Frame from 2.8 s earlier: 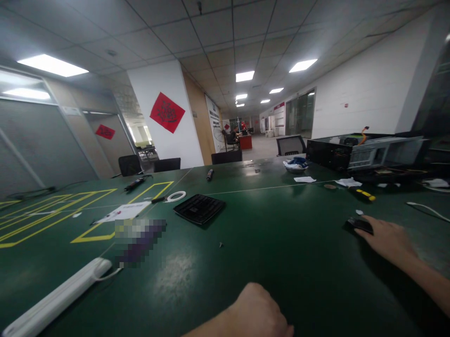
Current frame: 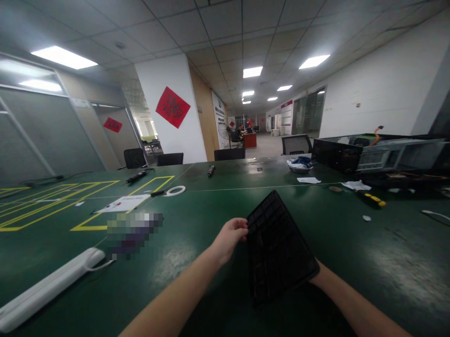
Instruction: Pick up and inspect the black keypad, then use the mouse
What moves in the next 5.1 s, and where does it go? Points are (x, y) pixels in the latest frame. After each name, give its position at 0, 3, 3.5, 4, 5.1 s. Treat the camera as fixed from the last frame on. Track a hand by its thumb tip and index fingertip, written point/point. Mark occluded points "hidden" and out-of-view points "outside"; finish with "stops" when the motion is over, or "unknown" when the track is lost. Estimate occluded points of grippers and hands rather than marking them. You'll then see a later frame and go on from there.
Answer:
black compartment tray (keypad-like): (279, 247) (280, 249) (280, 249) (282, 251) (196, 204)
left hand: (247, 234)/(246, 224) (257, 245)/(259, 237) (249, 232)/(248, 230) (265, 254)/(262, 238) (219, 216)/(218, 216)

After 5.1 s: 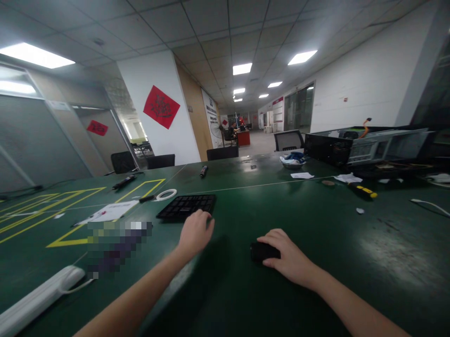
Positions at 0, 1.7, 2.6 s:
black mouse-like device: (266, 252) hidden (284, 227)
left hand: (212, 220)/(211, 220) (254, 287)/(251, 287) (183, 203)/(182, 208)

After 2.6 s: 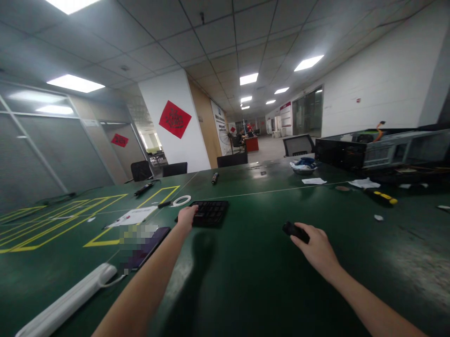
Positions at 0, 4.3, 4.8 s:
black compartment tray (keypad-like): (207, 213) (289, 253) (238, 211)
black mouse-like device: (297, 232) hidden (283, 253)
left hand: (198, 208)/(198, 212) (274, 252)/(268, 238) (233, 214)/(225, 217)
right hand: (294, 236)/(295, 225) (287, 251)/(279, 245) (284, 264)/(273, 244)

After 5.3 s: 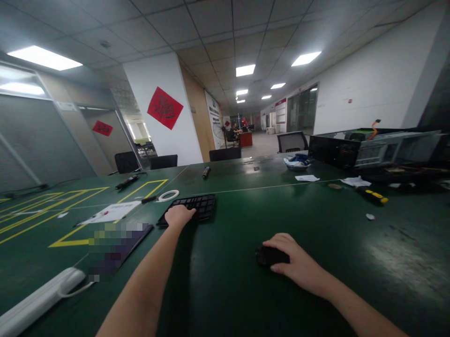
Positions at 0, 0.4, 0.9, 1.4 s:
black mouse-like device: (271, 256) (271, 258) (274, 252) (352, 223)
left hand: (195, 209)/(184, 213) (223, 230)/(221, 227) (223, 238)/(224, 234) outside
right hand: (273, 268)/(264, 245) (273, 269)/(264, 246) (276, 264)/(267, 242) (351, 225)/(357, 215)

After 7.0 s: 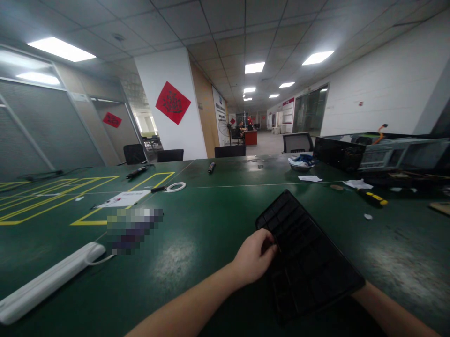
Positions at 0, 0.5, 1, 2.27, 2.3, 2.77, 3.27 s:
black compartment tray (keypad-like): (306, 257) (306, 256) (272, 222) (203, 205) stops
black mouse-like device: hidden hidden hidden (307, 231) (315, 225) (349, 226) (343, 226)
left hand: (272, 247)/(277, 246) (272, 242)/(269, 236) (255, 225)/(249, 220) (200, 238)/(199, 239) (200, 238)/(199, 239) (199, 238)/(197, 232) (189, 232)/(189, 238)

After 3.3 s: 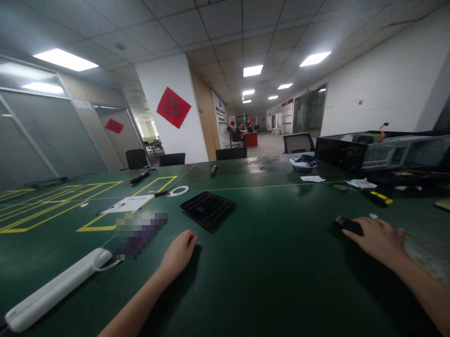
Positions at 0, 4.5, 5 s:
black compartment tray (keypad-like): (208, 209) (316, 264) (316, 265)
left hand: (195, 236)/(195, 242) (281, 251)/(281, 249) (290, 259)/(281, 241)

